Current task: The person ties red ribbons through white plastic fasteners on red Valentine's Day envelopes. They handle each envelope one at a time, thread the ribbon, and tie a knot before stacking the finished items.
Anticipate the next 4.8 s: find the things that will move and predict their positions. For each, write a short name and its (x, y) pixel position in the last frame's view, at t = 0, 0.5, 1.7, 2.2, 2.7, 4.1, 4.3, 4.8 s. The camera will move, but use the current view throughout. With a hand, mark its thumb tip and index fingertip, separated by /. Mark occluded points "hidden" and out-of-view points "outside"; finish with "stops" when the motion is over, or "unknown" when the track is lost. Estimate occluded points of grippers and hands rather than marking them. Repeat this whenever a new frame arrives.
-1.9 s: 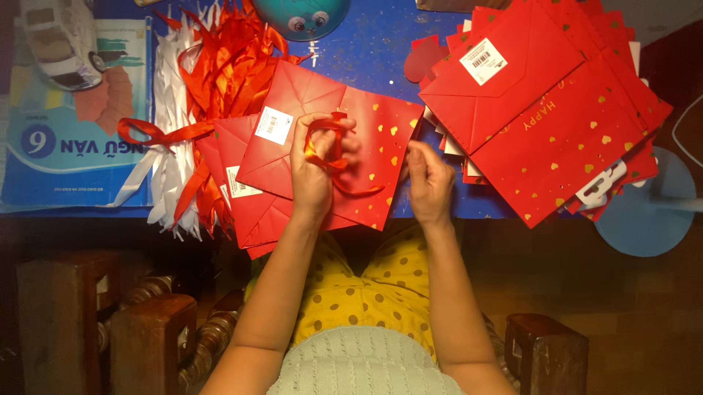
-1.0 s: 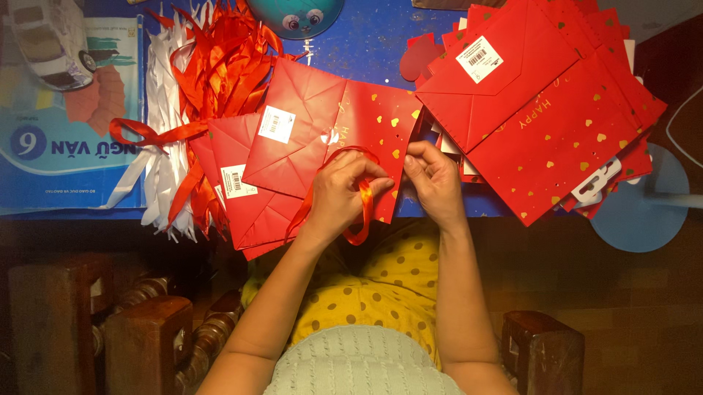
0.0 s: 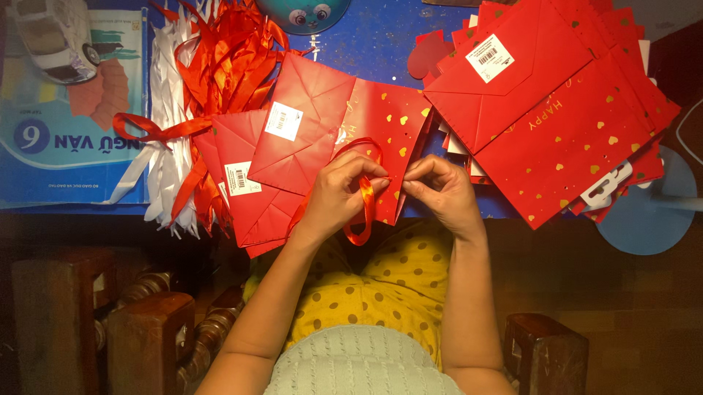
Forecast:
red Valentine's gift bag: (338, 137) (336, 138) (336, 136) (334, 137) (329, 142) (524, 115) stops
red Valentine's gift bag: (259, 203) (259, 203) (259, 203) (259, 203) (259, 203) (322, 173) (310, 172) (312, 166)
red satin ribbon: (366, 197) (354, 201) hidden (214, 131) hidden hidden hidden hidden
right hand: (404, 186)/(408, 183) (398, 176)/(399, 172) (404, 165)/(401, 160) (404, 166)/(400, 163) (378, 177)/(384, 186) (424, 171)/(417, 162) (403, 154)/(395, 142) (375, 177)/(383, 155)

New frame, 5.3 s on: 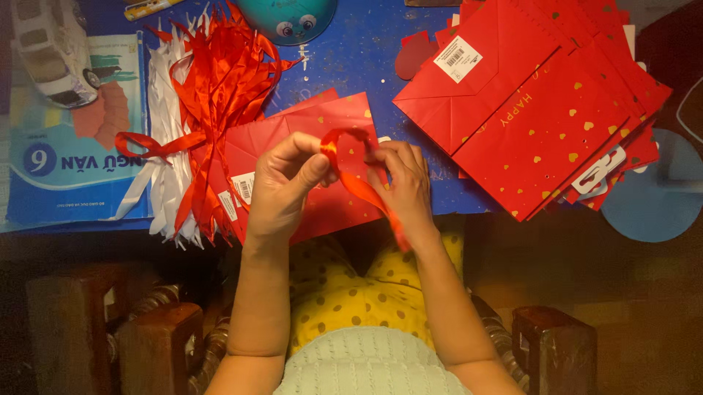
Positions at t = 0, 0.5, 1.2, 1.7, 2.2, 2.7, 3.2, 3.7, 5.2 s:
red Valentine's gift bag: (305, 170) (301, 172) (319, 170) (319, 170) (320, 171) (326, 170) (327, 169) (330, 170) (338, 131)
red satin ribbon: (351, 178) (379, 173) (365, 184) (362, 185) (360, 185) (337, 186) (257, 118) (268, 166) hidden
left hand: (318, 162)/(325, 161) (362, 149)/(357, 130) (364, 146)/(365, 143) (368, 151)/(366, 147) (368, 153)/(365, 153) (329, 153)/(335, 146) (190, 55)/(189, 19) (279, 172)/(262, 150) (278, 175)/(287, 155)
right hand: (370, 171)/(373, 157) (386, 169)/(381, 157) (383, 153)/(383, 139) (381, 148)/(381, 144) (386, 152)/(385, 150) (390, 147)/(392, 146) (391, 147)/(392, 145) (398, 142)/(395, 145) (407, 194)/(391, 195)

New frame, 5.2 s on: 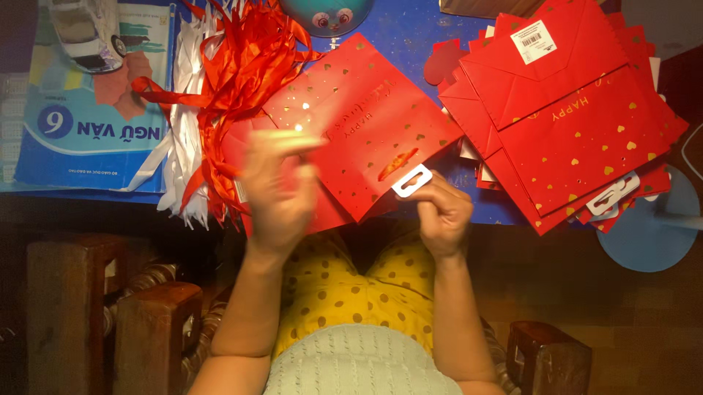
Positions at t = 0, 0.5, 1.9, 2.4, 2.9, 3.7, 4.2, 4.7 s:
red Valentine's gift bag: (360, 127) (356, 121) (350, 124) (346, 123) stops
red satin ribbon: (397, 165) (395, 172) (353, 199) (338, 195) (340, 195) (352, 196) (345, 196) (369, 209)
left hand: (303, 163)/(315, 144) (406, 185)/(392, 178) (399, 150)/(401, 152) (386, 143)/(386, 146) (387, 144)/(387, 143) (383, 143)/(381, 147) (382, 144)/(374, 137) (365, 188)/(374, 182)
right hand: (424, 198)/(407, 197) (432, 170)/(436, 156) (426, 183)/(437, 142) (404, 155)/(407, 149) (403, 147)/(404, 146) (405, 146)/(406, 146) (415, 147)/(413, 146) (410, 157)/(407, 149)

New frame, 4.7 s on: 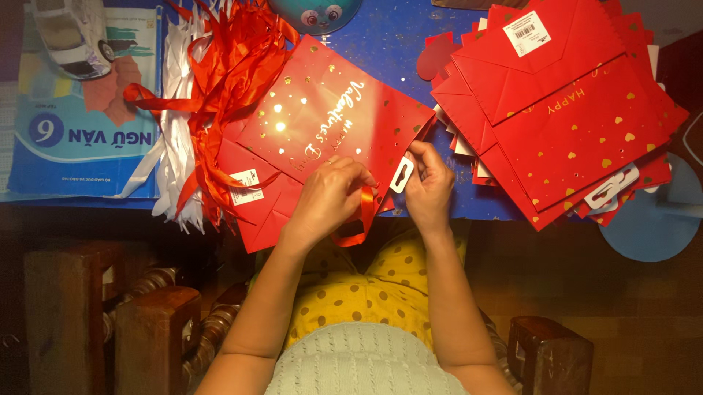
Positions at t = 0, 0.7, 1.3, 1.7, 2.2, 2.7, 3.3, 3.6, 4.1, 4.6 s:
red Valentine's gift bag: (335, 125) (337, 121) (338, 121) (340, 120) (340, 121) (335, 124) (333, 125) (335, 125) (357, 153) (575, 116)
red satin ribbon: (365, 208) (365, 192) (365, 191) (358, 191) (353, 185) (258, 169) (222, 72) (202, 85) hidden hidden
left hand: (360, 187)/(369, 181) (370, 170)/(369, 161) (371, 168)/(373, 157) (366, 166)/(373, 158) (363, 155)/(365, 157) (271, 142)/(279, 137) (208, 49)/(232, 4) (195, 95)/(205, 60) (288, 168)/(272, 126) (441, 202)/(451, 162)
right hand: (405, 154)/(402, 146) (384, 172)/(393, 165) (384, 171)/(400, 154) (385, 168)/(397, 166) (387, 173)/(396, 171) (389, 167)/(394, 168) (392, 168)/(394, 170) (392, 170)/(393, 173) (407, 214)/(408, 219) (656, 228)/(680, 199)

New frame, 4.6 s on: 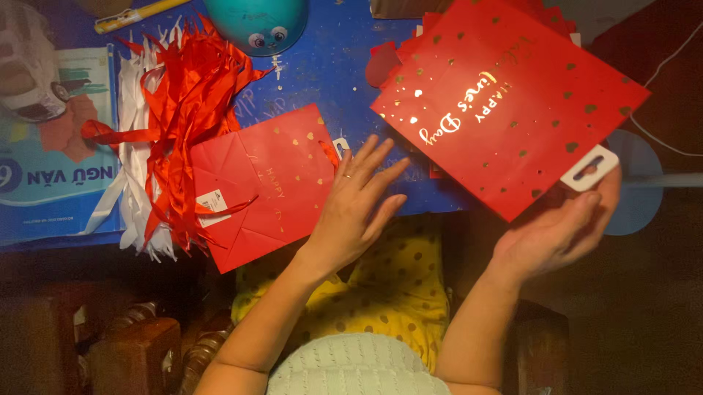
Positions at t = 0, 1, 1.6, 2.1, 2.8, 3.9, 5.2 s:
red Valentine's gift bag: (509, 104) (485, 101) stops
red Valentine's gift bag: (269, 184) (273, 181) (278, 168) (280, 173) (284, 172) stops
red satin ribbon: (331, 154) (336, 153) (321, 165) (318, 137) (308, 146) stops
left hand: (401, 199)/(403, 160) (349, 164)/(340, 164) (299, 165)/(314, 164) (357, 186)/(341, 170) (347, 182)/(337, 179) (345, 185)/(338, 181) (345, 191)/(339, 181)
right hand: (593, 198)/(612, 169) (349, 169)/(350, 154) (341, 174)/(344, 155) (370, 174)/(361, 136) (374, 169)/(364, 159) (360, 193)/(349, 171) (361, 184)/(361, 170)

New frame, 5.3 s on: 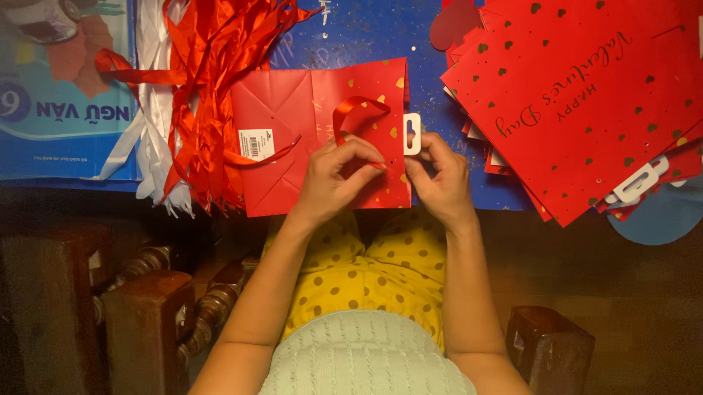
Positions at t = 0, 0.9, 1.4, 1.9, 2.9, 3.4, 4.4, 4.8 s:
red Valentine's gift bag: (323, 137) (322, 151) (332, 153) (333, 153) (333, 154) (349, 164) (336, 128) (337, 126)
red satin ribbon: (349, 112) (314, 164) (317, 166) (320, 168) (261, 185) hidden hidden hidden
left hand: (376, 167)/(376, 162) (376, 129)/(374, 128) (386, 140)/(385, 137) (387, 143)/(393, 134) (234, 175)/(222, 171) (281, 76)/(264, 39) (391, 169)/(378, 155) (400, 164)/(387, 159)
right hand: (404, 158)/(406, 143) (410, 163)/(404, 135) (401, 155)/(406, 137) (411, 160)/(413, 156) (405, 153)/(405, 142) (427, 167)/(422, 159) (428, 172)/(424, 155) (407, 170)/(429, 127)

